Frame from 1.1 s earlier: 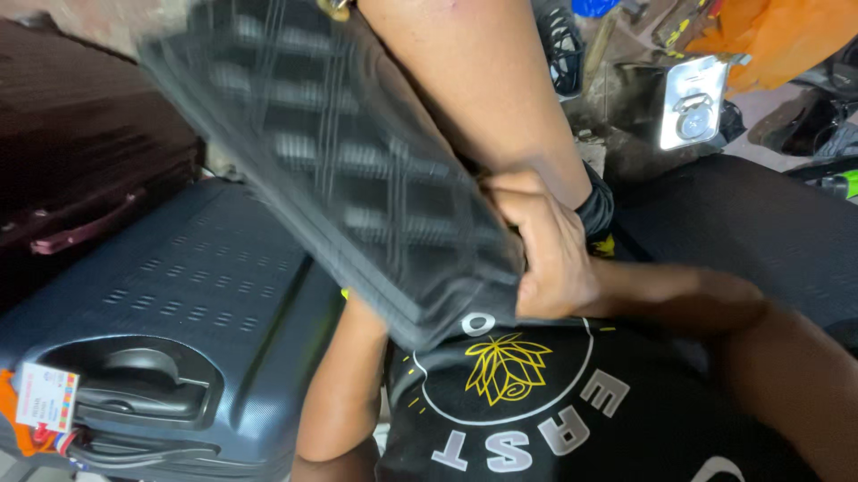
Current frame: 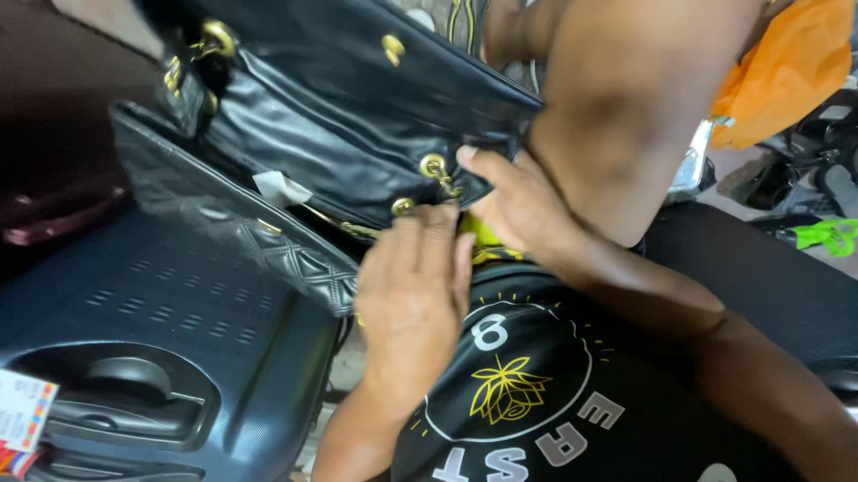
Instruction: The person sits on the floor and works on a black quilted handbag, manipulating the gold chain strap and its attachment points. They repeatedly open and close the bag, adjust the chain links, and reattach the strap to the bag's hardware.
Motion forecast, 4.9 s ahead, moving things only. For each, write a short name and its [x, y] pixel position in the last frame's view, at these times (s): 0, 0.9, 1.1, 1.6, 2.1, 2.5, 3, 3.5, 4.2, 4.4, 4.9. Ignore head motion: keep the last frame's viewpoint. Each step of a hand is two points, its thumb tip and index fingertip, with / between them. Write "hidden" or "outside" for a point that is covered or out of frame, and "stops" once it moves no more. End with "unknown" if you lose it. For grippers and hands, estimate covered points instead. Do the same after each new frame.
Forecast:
black quilted handbag with gold chain: [322, 141] [309, 178] [310, 179] [307, 170] [297, 161] [286, 156] [337, 149] [354, 139] [348, 146] [352, 147] [334, 155]
left hand: [468, 236]/[449, 204] [469, 238]/[452, 215] [468, 237]/[447, 210] [415, 206]/[395, 193] [408, 200]/[395, 204] [404, 194]/[389, 196] [193, 108]/[120, 87] [227, 67]/[207, 51] [233, 78]/[218, 54] [247, 64]/[220, 44] [446, 300]/[445, 290]
right hand: [466, 167]/[456, 130] [439, 184]/[429, 167] [441, 181]/[435, 155] [449, 200]/[435, 166] [440, 202]/[439, 192] [437, 189]/[428, 169] [451, 161]/[449, 120] [453, 158]/[455, 109] [458, 161]/[453, 108] [451, 178]/[446, 120] [441, 177]/[439, 117]

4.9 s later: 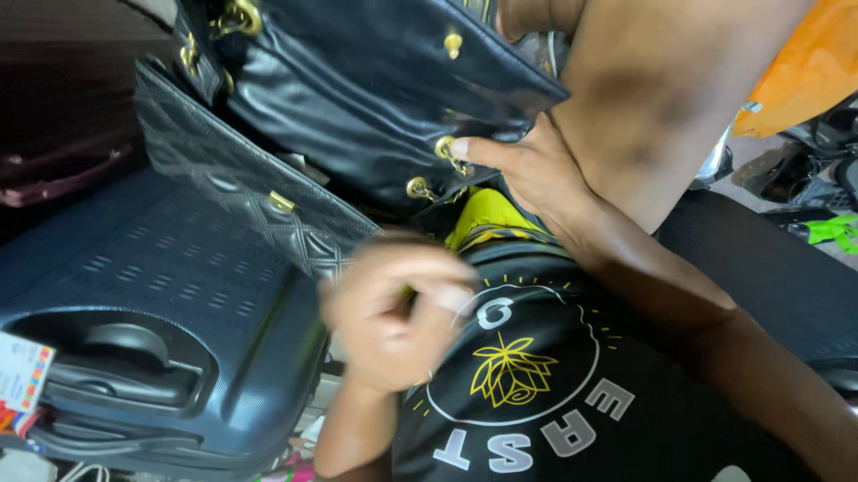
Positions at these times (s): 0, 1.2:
black quilted handbag with gold chain: [342, 120] [233, 33]
left hand: [459, 280]/[458, 269] [270, 154]/[282, 127]
right hand: [455, 149]/[456, 83] [306, 146]/[304, 100]

